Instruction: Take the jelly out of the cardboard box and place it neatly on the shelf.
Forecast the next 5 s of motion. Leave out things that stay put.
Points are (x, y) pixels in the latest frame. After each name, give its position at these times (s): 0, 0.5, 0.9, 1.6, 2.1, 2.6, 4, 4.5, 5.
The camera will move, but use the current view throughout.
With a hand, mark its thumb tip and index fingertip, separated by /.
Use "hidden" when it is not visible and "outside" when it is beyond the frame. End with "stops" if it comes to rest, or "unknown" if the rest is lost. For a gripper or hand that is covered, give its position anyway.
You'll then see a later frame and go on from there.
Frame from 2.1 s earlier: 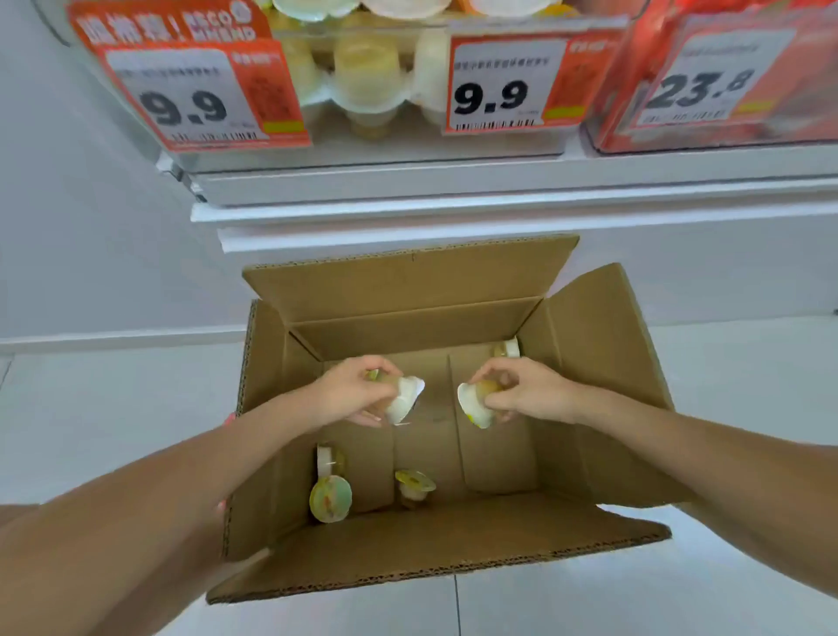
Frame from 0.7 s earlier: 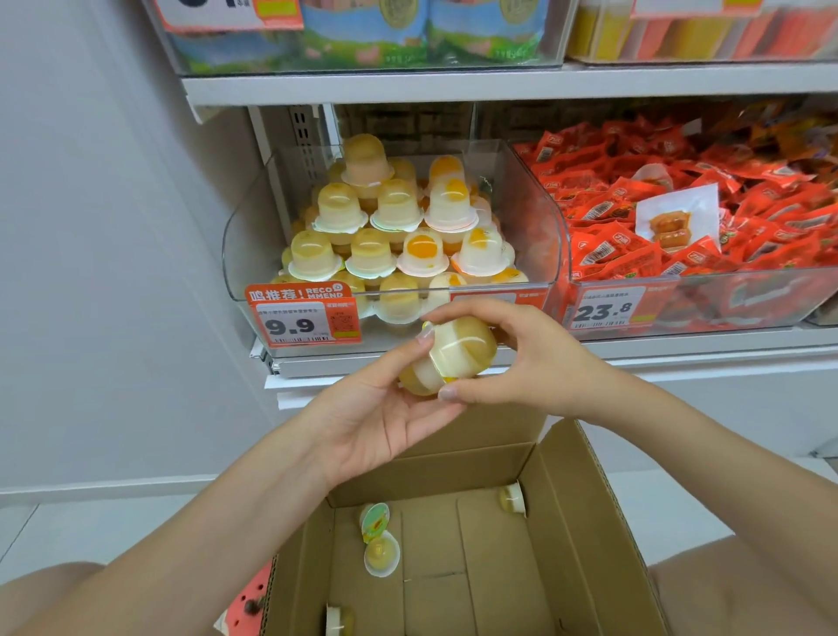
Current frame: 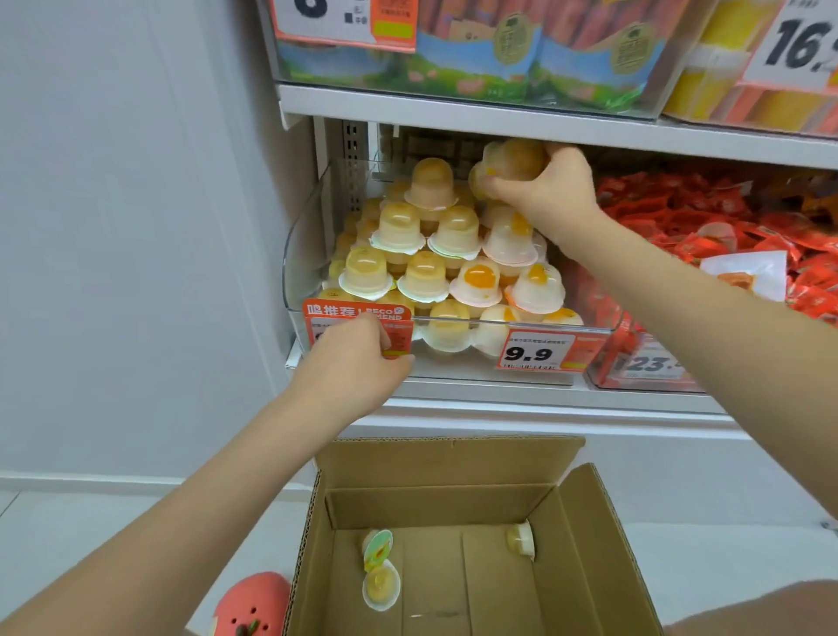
yellow jelly cup: (515, 161) (491, 184) stops
yellow jelly cup: outside outside outside hidden hidden (455, 447) (454, 307) hidden hidden
yellow jelly cup: hidden hidden hidden outside outside (518, 456) (495, 278) (362, 263) (360, 274)
left hand: (410, 353)/(386, 352) (412, 354)/(390, 344) (414, 402)/(399, 387) outside outside/(350, 619) (457, 414)/(469, 448) (424, 331)/(418, 373) (370, 361)/(362, 373) (373, 370)/(367, 370)
right hand: (480, 174)/(515, 142) (472, 215)/(487, 156) (518, 254)/(523, 181) outside outside (492, 472)/(484, 428) (458, 314)/(477, 243) (358, 305)/(339, 249) (362, 296)/(333, 269)

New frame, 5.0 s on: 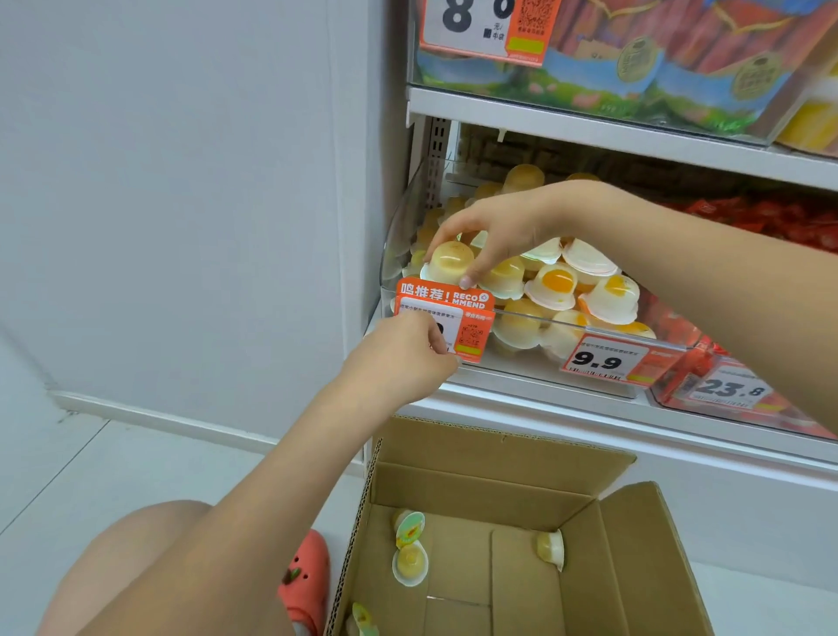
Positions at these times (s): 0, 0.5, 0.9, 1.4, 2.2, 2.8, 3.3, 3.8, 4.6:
yellow jelly cup: (409, 526) (409, 526) (411, 526) (414, 525) (503, 481) (575, 449) (550, 405) (527, 271) hidden
yellow jelly cup: (410, 563) (410, 563) (410, 563) (406, 560) (525, 462) (608, 419) (590, 378) (561, 252) (514, 278)
left hand: (454, 351)/(447, 351) (461, 388)/(445, 386) (415, 541)/(413, 534) (389, 536)/(421, 500) (522, 519)/(511, 477) (619, 415)/(608, 445) (580, 367)/(578, 390) (476, 312)/(479, 330) (500, 362)/(484, 358)
right hand: (449, 284)/(423, 257) (478, 258)/(465, 234) (468, 520)/(461, 505) (403, 576)/(419, 535) (524, 469)/(522, 447) (606, 436)/(580, 385) (566, 426)/(546, 346) (531, 284)/(535, 232) (520, 313)/(479, 269)

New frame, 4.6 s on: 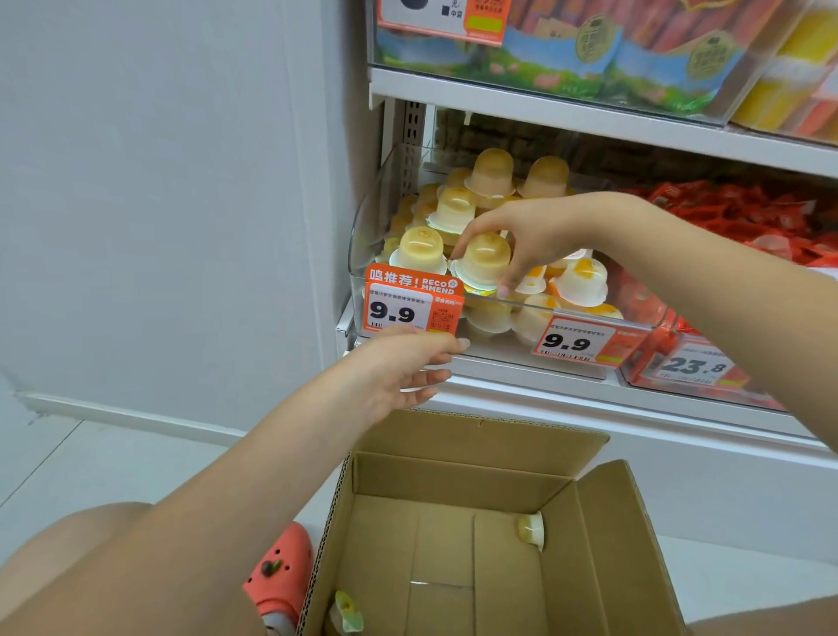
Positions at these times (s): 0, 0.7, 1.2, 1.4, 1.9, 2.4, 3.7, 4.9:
yellow jelly cup: (344, 612) (344, 612) (344, 612) (344, 612) (344, 612) (344, 612) hidden (531, 422)
yellow jelly cup: (530, 528) (530, 528) (530, 528) (530, 528) (530, 528) (530, 528) hidden (569, 393)
left hand: (469, 344)/(453, 341) (496, 350)/(482, 346) (501, 345)/(488, 342) (509, 346)/(497, 345) (509, 347)/(500, 347) (513, 351)/(505, 349) (362, 601)/(370, 584) (549, 472)/(532, 383)
right hand: (489, 297)/(449, 254) (471, 297)/(459, 233) (474, 300)/(455, 250) (470, 303)/(445, 249) (491, 302)/(446, 260) (481, 296)/(450, 255) (538, 546)/(510, 521) (557, 419)/(564, 353)

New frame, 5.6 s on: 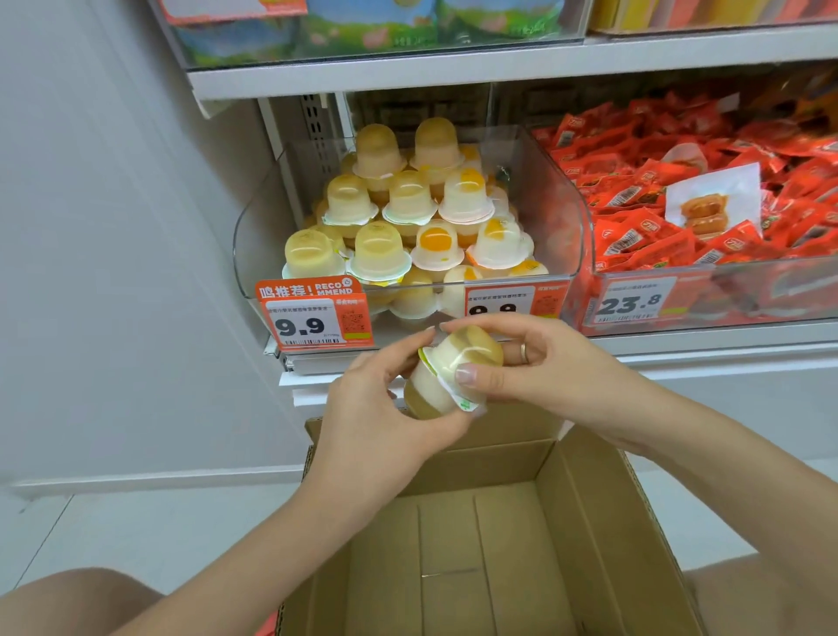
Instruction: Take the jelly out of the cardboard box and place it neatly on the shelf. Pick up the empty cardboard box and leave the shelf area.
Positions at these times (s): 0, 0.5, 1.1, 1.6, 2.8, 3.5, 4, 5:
yellow jelly cup: (431, 391) (440, 369) hidden hidden hidden hidden hidden hidden
yellow jelly cup: (463, 361) (478, 339) (435, 240) (434, 245) stops
open cardboard box: (458, 538) (458, 538) (458, 538) (458, 538) (458, 538) (451, 555) (457, 564) outside
left hand: (490, 416)/(447, 325) (478, 411)/(440, 302) (400, 356)/(394, 327) (403, 354)/(397, 329) (412, 367)/(408, 341) (374, 452)/(378, 428) (281, 609)/(304, 519) outside
right hand: (459, 380)/(439, 334) (441, 369)/(448, 320) (423, 281)/(422, 220) (419, 279)/(433, 208) (421, 276)/(450, 212) (580, 468)/(571, 423) (604, 574)/(596, 504) (307, 564)/(288, 492)

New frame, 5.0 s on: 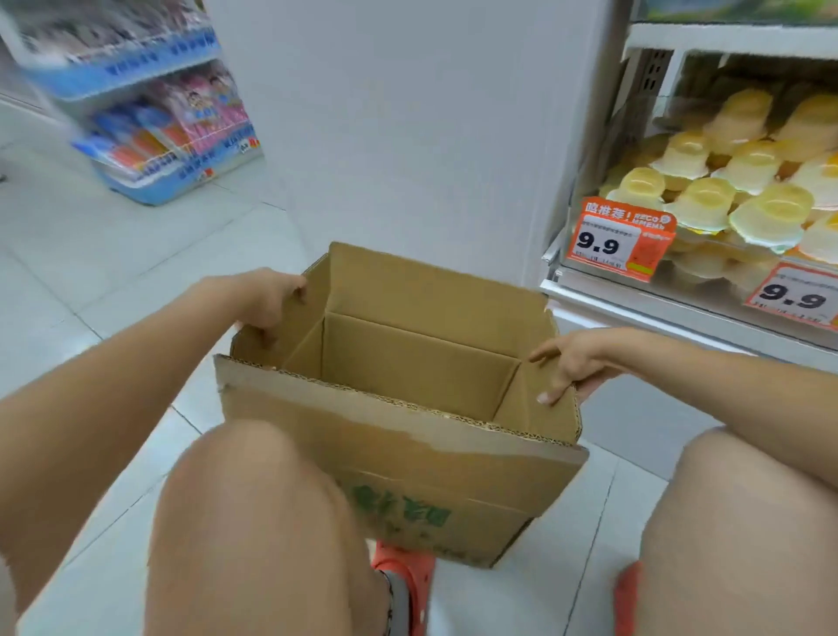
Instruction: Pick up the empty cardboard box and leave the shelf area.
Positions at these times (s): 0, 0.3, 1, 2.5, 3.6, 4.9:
open cardboard box: (406, 400) (312, 375) (247, 295) outside outside outside
left hand: (269, 347)/(300, 302) (151, 394)/(173, 336) (100, 355)/(120, 301) outside outside outside
right hand: (539, 398)/(527, 356) (444, 357)/(430, 314) (353, 273)/(336, 251) outside outside outside

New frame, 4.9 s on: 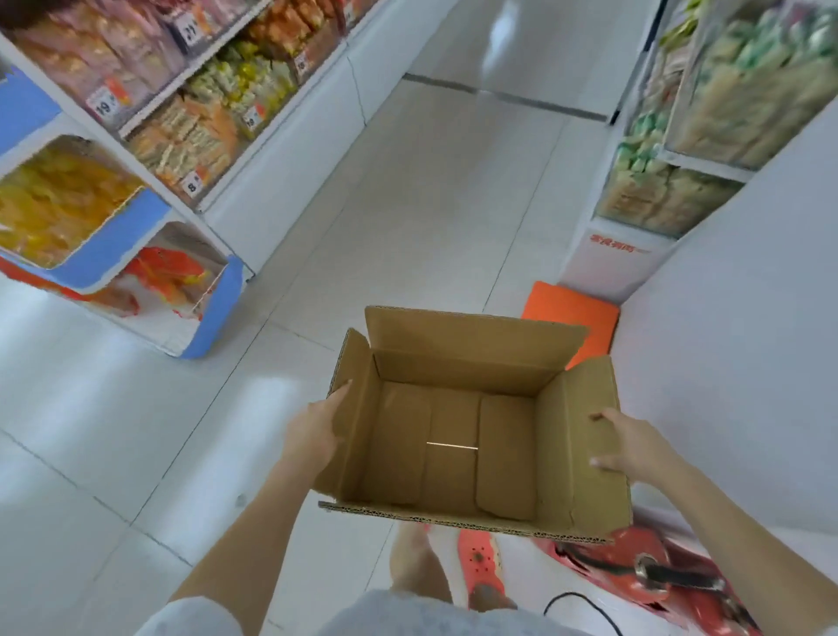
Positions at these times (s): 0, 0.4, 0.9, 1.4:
open cardboard box: (461, 430) (491, 376) (483, 394) (481, 402)
left hand: (335, 432)/(347, 376) (398, 345)/(418, 313) (411, 377)/(420, 359) (419, 378)/(428, 359)
right hand: (594, 466)/(592, 419) (579, 440)/(594, 408) (551, 429)/(553, 421) (548, 438)/(554, 436)

